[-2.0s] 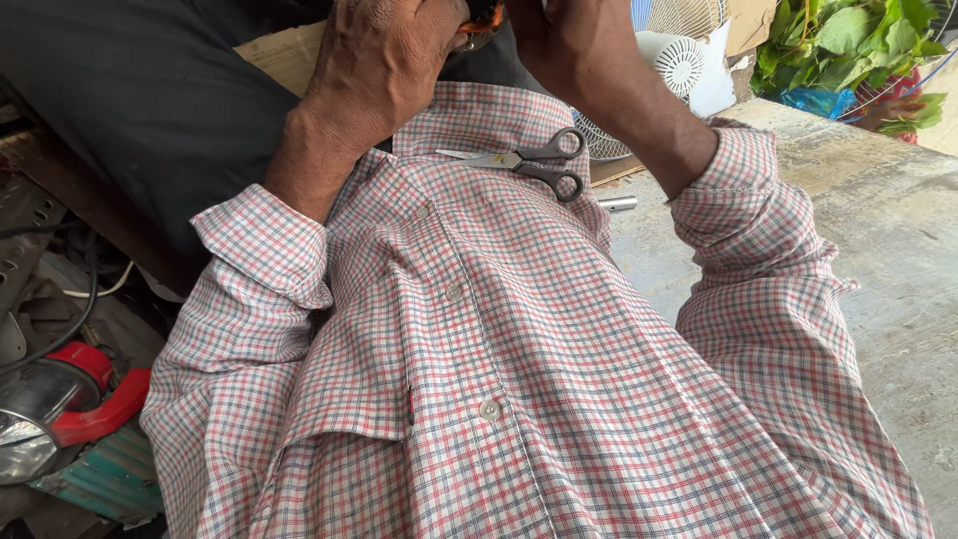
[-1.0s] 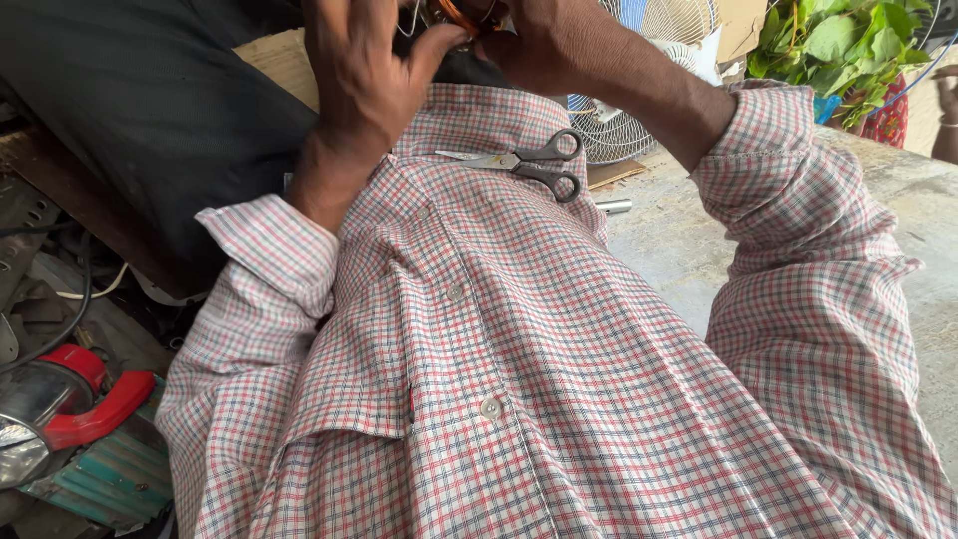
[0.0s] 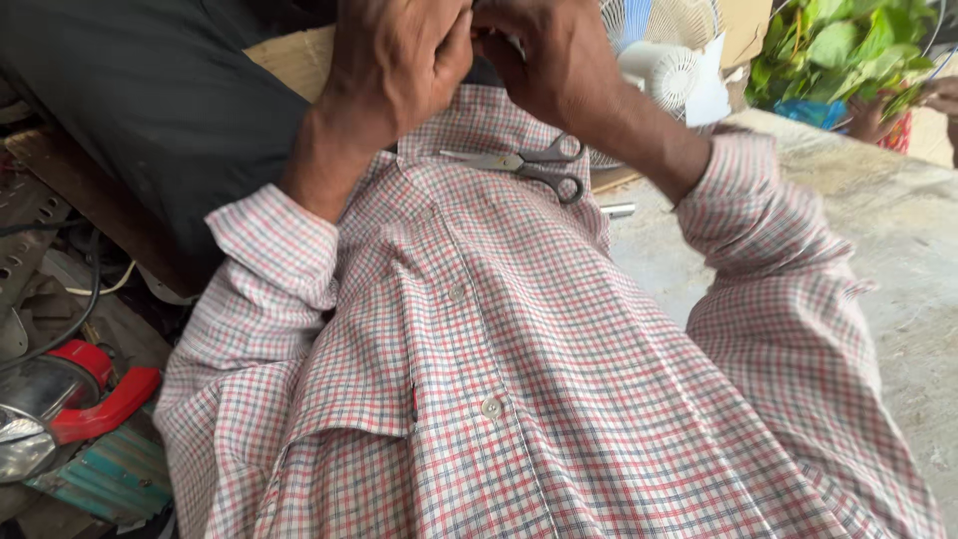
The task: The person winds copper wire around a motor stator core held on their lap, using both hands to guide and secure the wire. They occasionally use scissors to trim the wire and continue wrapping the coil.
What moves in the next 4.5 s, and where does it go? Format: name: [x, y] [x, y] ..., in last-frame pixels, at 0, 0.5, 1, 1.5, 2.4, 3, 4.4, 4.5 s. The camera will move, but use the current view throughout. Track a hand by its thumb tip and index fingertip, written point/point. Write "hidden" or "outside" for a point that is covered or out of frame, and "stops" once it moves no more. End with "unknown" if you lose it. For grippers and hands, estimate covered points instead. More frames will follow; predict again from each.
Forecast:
copper-wound motor stator: [458, 14] [458, 10] [453, 23] [452, 5] outside outside outside outside
left hand: [459, 23]/[447, 23] [444, 3]/[427, 19] [454, 48]/[445, 47] [459, 55]/[446, 68] [467, 63]/[458, 55] [469, 30]/outside [454, 28]/[449, 34] [464, 39]/[454, 48]
right hand: [480, 37]/[478, 25] [472, 44]/[466, 29] [476, 55]/[477, 35] [468, 49]/[469, 35] [497, 38]/[498, 32] [486, 42]/[483, 44] [499, 48]/[484, 45] [501, 46]/[486, 40]

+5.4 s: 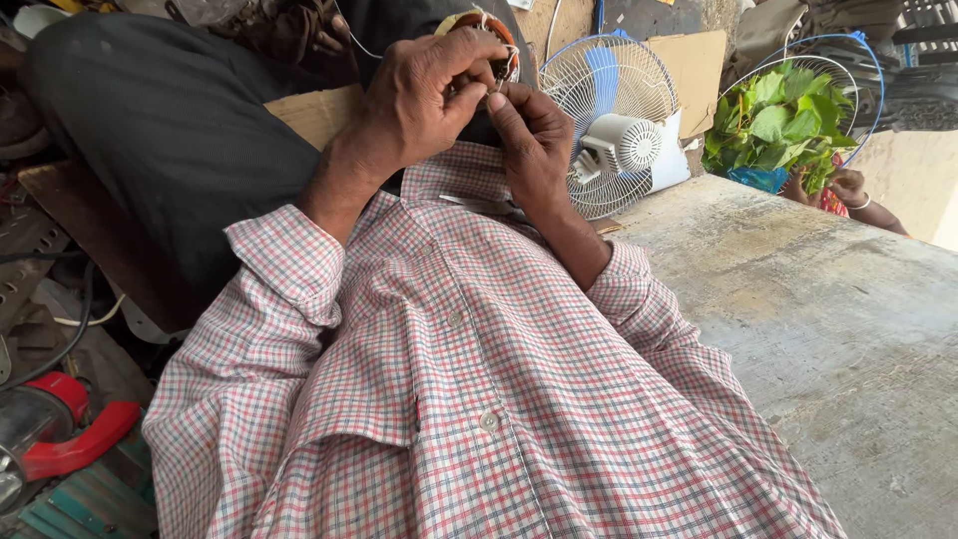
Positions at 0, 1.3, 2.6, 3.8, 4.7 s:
copper-wound motor stator: [477, 51] [482, 53] [480, 60] [479, 57] [484, 70]
black-handled scissors: [501, 208] [501, 208] [501, 208] [501, 208] [527, 220]
left hand: [488, 82]/[492, 59] [491, 85]/[503, 47] [505, 100]/[504, 86] [495, 116]/[498, 85] [482, 109]/[479, 112]
right hand: [497, 105]/[489, 96] [499, 106]/[495, 102] [495, 116]/[497, 118] [505, 121]/[508, 95] [562, 239]/[544, 208]

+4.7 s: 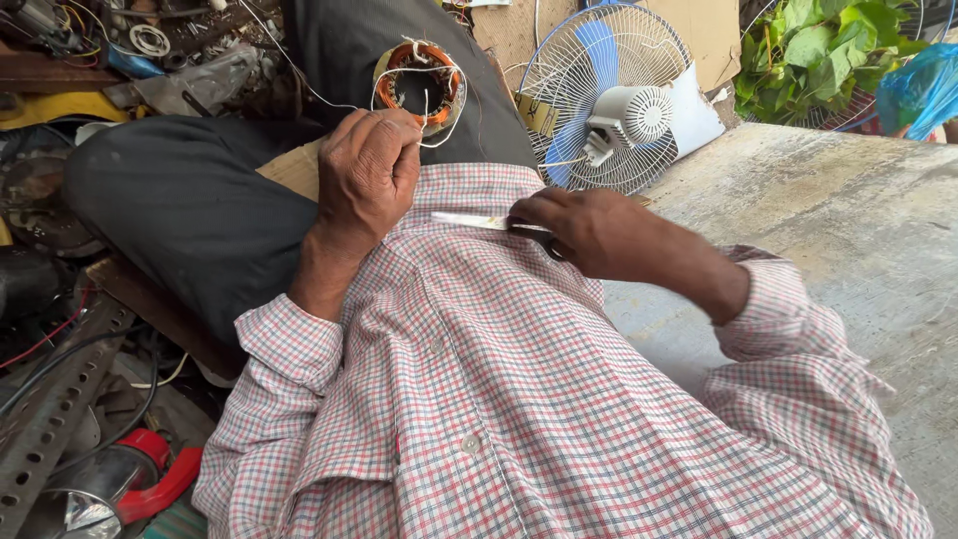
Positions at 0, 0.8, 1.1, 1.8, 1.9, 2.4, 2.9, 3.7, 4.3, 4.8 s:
copper-wound motor stator: [419, 87] [427, 87] [426, 92] [410, 99] [413, 99] [409, 94] [395, 94] [379, 102] [384, 89] [397, 72]
black-handled scissors: [506, 225] [486, 122] [452, 118] [421, 123] [432, 127] [458, 204] [465, 221] stops
thin white wire sleeve: [289, 63] [289, 63] [289, 63] [289, 63] [289, 63] [289, 63] [289, 63] [289, 63] [264, 50] [243, 40]
left hand: [417, 128]/[411, 133] [449, 148]/[437, 162] [447, 149]/[440, 160] [474, 166]/[465, 176] [481, 191]/[476, 192] [398, 138]/[394, 104] [390, 136]/[390, 108] [373, 136]/[369, 119] [362, 118]/[346, 72] [359, 126]/[339, 109]
right hand: [542, 238]/[518, 209] [511, 164]/[482, 117] [493, 201]/[455, 111] [476, 190]/[440, 111] [483, 185]/[446, 105] [492, 226]/[477, 197] [405, 157]/[402, 116] [391, 155]/[398, 135] [400, 155]/[404, 116] [405, 124]/[399, 92]

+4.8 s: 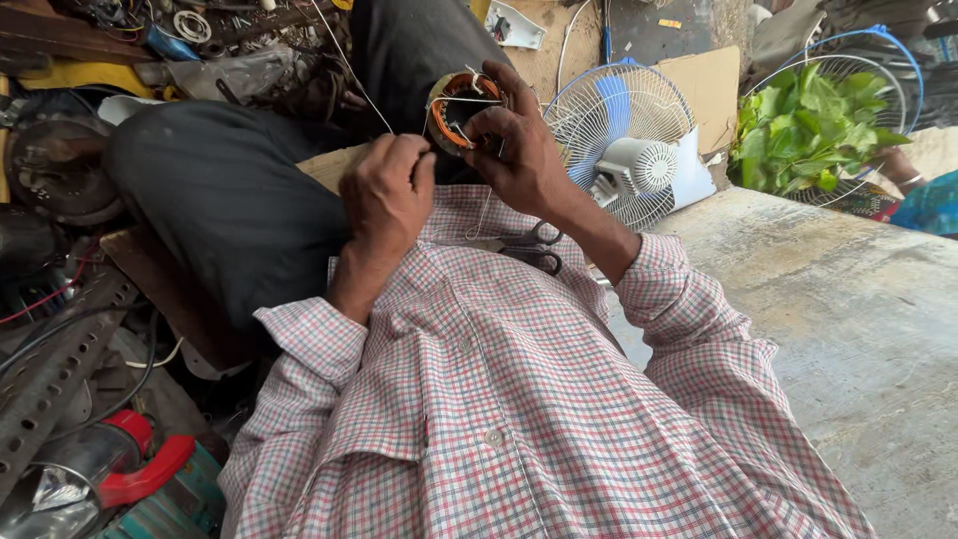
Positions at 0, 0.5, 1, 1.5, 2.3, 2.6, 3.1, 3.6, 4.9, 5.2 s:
copper-wound motor stator: [467, 112] [477, 171] [481, 163] [475, 173] [484, 132] [487, 134] [475, 139] [472, 136] [475, 125] [475, 125]
thin white wire sleeve: [352, 70] [377, 133] [377, 133] [377, 133] [377, 133] [377, 133] [377, 133] [377, 133] [355, 130] [369, 125]
left hand: [433, 154]/[421, 138] [360, 163]/[356, 155] [475, 232]/[464, 227] [476, 267]/[465, 245] [494, 162]/[477, 159] [469, 172]/[463, 142] [477, 154]/[459, 151] [471, 170]/[459, 151] [455, 197]/[447, 200] [344, 116]/[341, 130]
right hand: [471, 157]/[473, 131] [507, 190]/[501, 182] [518, 201]/[529, 189] [474, 224]/[483, 224] [545, 164]/[554, 163] [518, 174]/[533, 130] [487, 170]/[489, 150] [487, 168]/[485, 153] [468, 216]/[461, 177] [531, 113]/[535, 106]

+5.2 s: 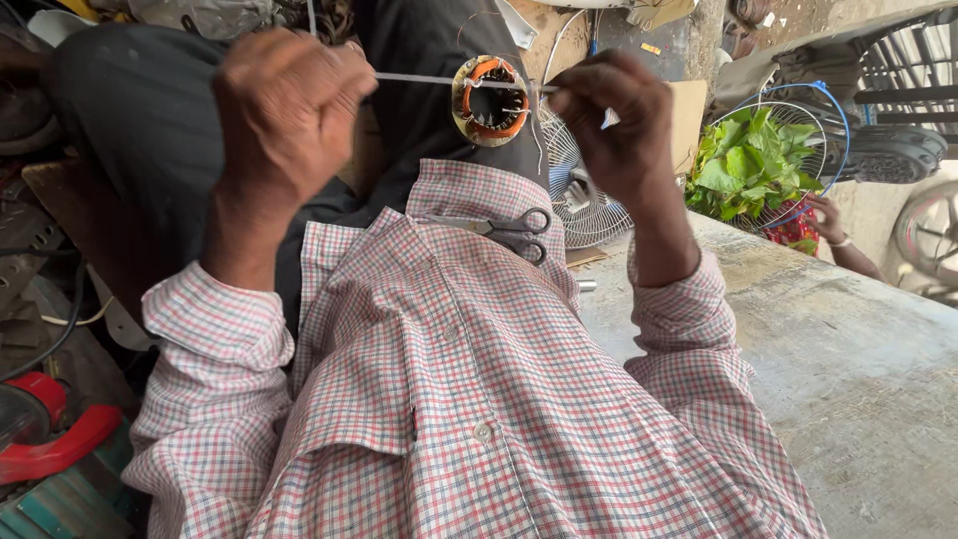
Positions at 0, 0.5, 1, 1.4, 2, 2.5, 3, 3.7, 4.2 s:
copper-wound motor stator: [489, 100] [489, 100] [489, 100] [489, 100] [489, 100] [489, 105] [496, 114] stops
thin white wire sleeve: [392, 78] [440, 100] [484, 121] [486, 107] hidden hidden hidden hidden hidden
left hand: [364, 64]/[356, 79] [458, 54]/[446, 36] [460, 138]/[459, 137] [481, 140]/[471, 139] [479, 141]/[473, 133] [486, 148]/[478, 116] [486, 141]/[480, 124] [483, 152]/[474, 150] [473, 136]/[476, 122]
right hand: [556, 96]/[561, 90] [639, 59]/[613, 90] [631, 17]/[613, 29] [575, 69]/[602, 21] [500, 135]/[505, 130] [505, 133]/[494, 128] [500, 152]/[503, 139] [506, 162]/[494, 133] [487, 155]/[500, 129]

